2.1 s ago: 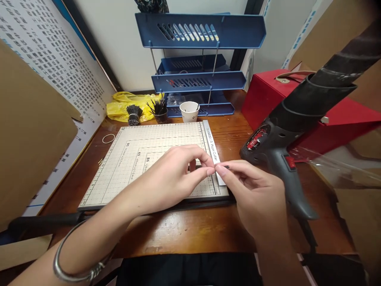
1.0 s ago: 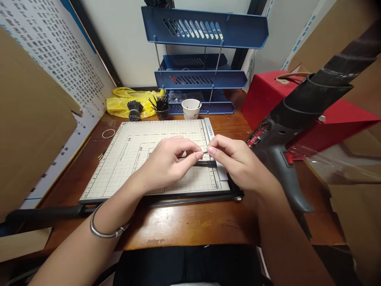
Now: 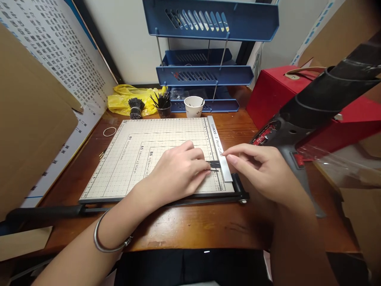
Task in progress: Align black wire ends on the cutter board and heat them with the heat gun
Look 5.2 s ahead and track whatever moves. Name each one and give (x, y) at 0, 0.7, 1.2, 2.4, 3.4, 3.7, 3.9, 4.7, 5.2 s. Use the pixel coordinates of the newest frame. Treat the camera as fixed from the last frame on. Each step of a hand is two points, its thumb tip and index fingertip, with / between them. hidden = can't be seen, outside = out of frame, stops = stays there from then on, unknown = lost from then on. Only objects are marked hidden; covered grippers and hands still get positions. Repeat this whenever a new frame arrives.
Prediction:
bunch of short black wires: (211, 165) (204, 164) (204, 165) (200, 163) (205, 164) stops
left hand: (210, 171)/(208, 172) (199, 171)/(197, 163) (198, 170)/(197, 157) (196, 165)/(195, 164) (214, 188)/(203, 160) (213, 188)/(203, 159) (215, 189)/(204, 160) (202, 183)/(206, 161) (204, 177)/(203, 156)
right hand: (226, 159)/(222, 160) (220, 168)/(215, 158) (214, 170)/(206, 161) (207, 166)/(205, 164) (218, 162)/(222, 146) (217, 152)/(221, 140) (215, 156)/(217, 142) (211, 176)/(209, 157) (212, 177)/(212, 157)

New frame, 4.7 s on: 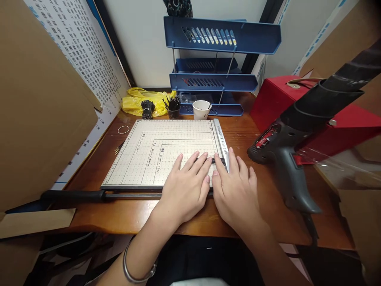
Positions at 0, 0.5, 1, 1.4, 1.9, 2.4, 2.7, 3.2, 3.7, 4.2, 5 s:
bunch of short black wires: (213, 160) (210, 161) (210, 160) (212, 160) (210, 160) (205, 160) (204, 161) (204, 161) (205, 161) stops
left hand: (208, 177)/(212, 158) (210, 172)/(209, 153) (205, 163)/(208, 168) (208, 164)/(210, 164) (208, 170)/(211, 162) (204, 162)/(207, 156) (208, 161)/(210, 160) (207, 171)/(203, 157) (209, 177)/(203, 159) (209, 176)/(203, 160) (223, 197)/(206, 160)

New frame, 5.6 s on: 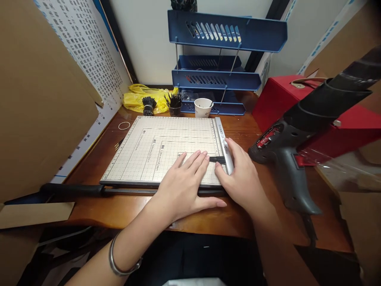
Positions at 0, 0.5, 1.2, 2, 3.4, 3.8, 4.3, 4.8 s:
left hand: (228, 207)/(210, 159) (228, 201)/(210, 158) (226, 199)/(211, 158) (225, 199)/(210, 158) stops
right hand: (220, 162)/(225, 139) (220, 163)/(225, 142) (221, 160)/(226, 143) (221, 161)/(226, 144) (224, 157)/(225, 145) (221, 157)/(224, 145) (222, 157)/(224, 145) (217, 164)/(215, 150)

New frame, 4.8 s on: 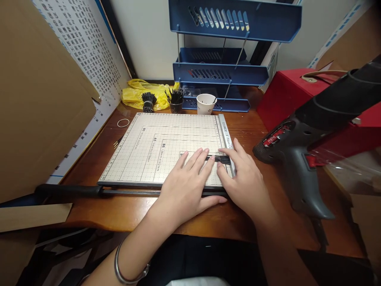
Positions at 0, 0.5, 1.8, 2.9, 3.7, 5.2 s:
right hand: (221, 163)/(218, 149) (221, 161)/(217, 156) (226, 163)/(225, 144) (222, 167)/(223, 158) (224, 160)/(233, 142) (303, 149)/(271, 128)

